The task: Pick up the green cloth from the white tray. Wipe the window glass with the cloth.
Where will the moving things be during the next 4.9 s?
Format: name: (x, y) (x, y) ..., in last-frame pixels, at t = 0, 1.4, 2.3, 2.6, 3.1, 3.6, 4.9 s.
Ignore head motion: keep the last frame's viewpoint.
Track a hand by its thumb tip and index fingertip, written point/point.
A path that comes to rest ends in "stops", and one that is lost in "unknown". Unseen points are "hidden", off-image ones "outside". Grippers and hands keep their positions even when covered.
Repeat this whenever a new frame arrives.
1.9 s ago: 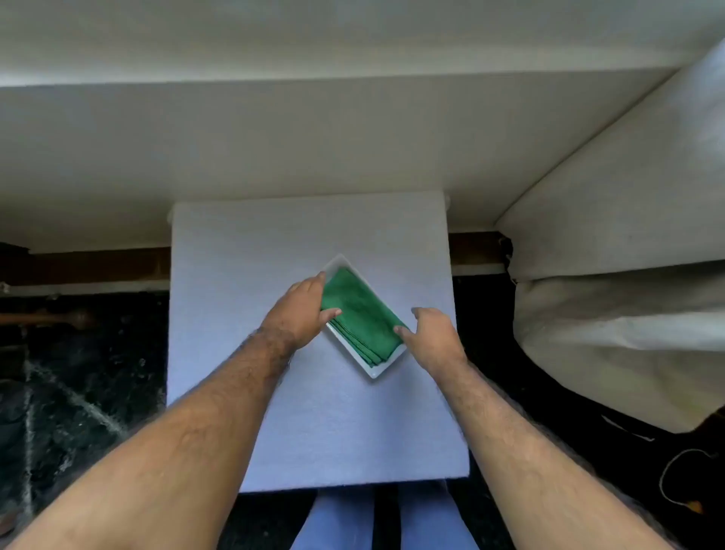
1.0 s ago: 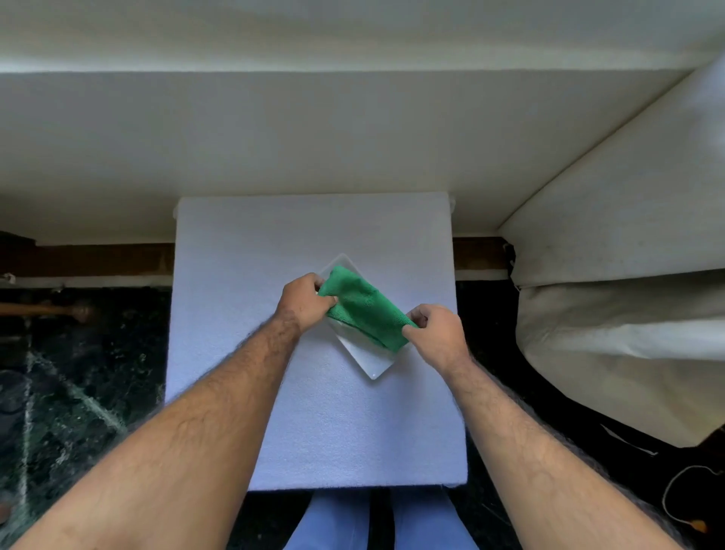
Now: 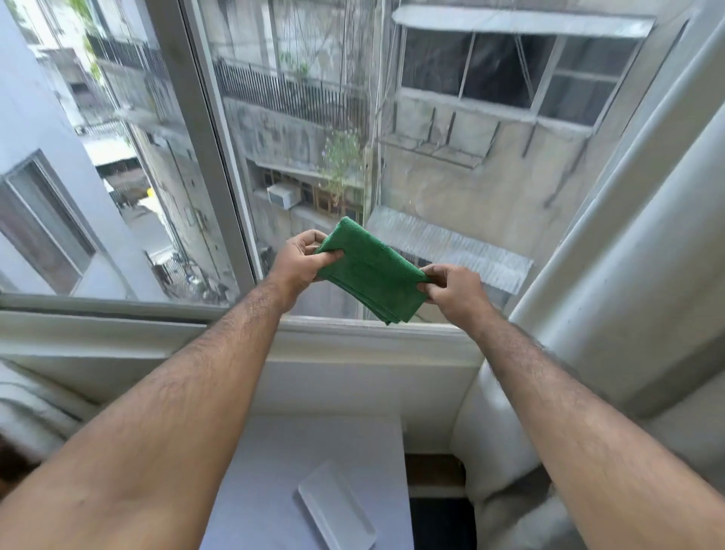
green cloth: (372, 271) outside outside outside outside outside outside
left hand: (339, 259)/(334, 253) outside outside outside outside outside outside
right hand: (425, 290)/(418, 277) outside outside outside outside outside outside

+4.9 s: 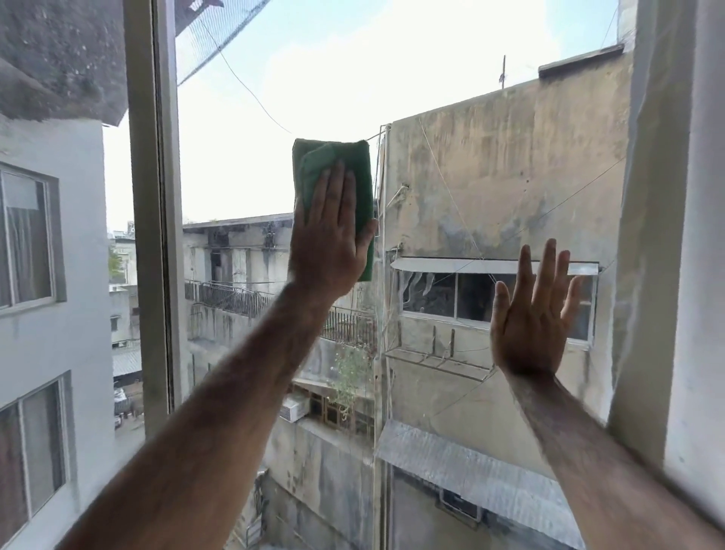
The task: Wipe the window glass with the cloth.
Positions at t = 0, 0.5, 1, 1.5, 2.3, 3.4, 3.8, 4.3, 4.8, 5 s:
green cloth: (333, 211) (320, 274) (385, 268) (366, 289) (323, 257) (409, 369) (339, 237) (262, 305) (401, 335) (282, 331)
left hand: (372, 219)/(341, 175) (364, 286)/(330, 239) (423, 285)/(393, 233) (406, 314)/(380, 257) (375, 256)/(330, 223) (442, 414)/(442, 360) (386, 232)/(348, 202) (298, 309)/(267, 273) (431, 363)/(426, 317) (312, 337)/(292, 299)

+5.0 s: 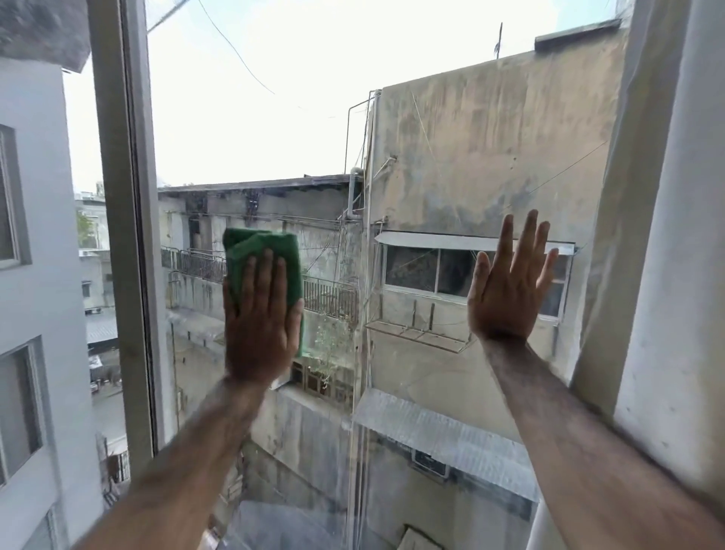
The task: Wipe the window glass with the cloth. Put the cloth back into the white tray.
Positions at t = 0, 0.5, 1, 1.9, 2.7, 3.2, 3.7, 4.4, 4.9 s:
green cloth: (264, 294) (376, 271) (282, 207) (293, 268) (301, 308) (295, 505) outside outside outside
left hand: (294, 300)/(274, 262) (404, 299)/(405, 255) (324, 208)/(291, 174) (271, 211)/(281, 185) (257, 274)/(245, 267) (241, 496)/(233, 503) outside outside outside
right hand: (491, 250)/(521, 214) (492, 250)/(524, 212) (490, 251)/(521, 214) (491, 250)/(521, 214) (328, 349)/(335, 340) (346, 484)/(344, 478) outside outside outside

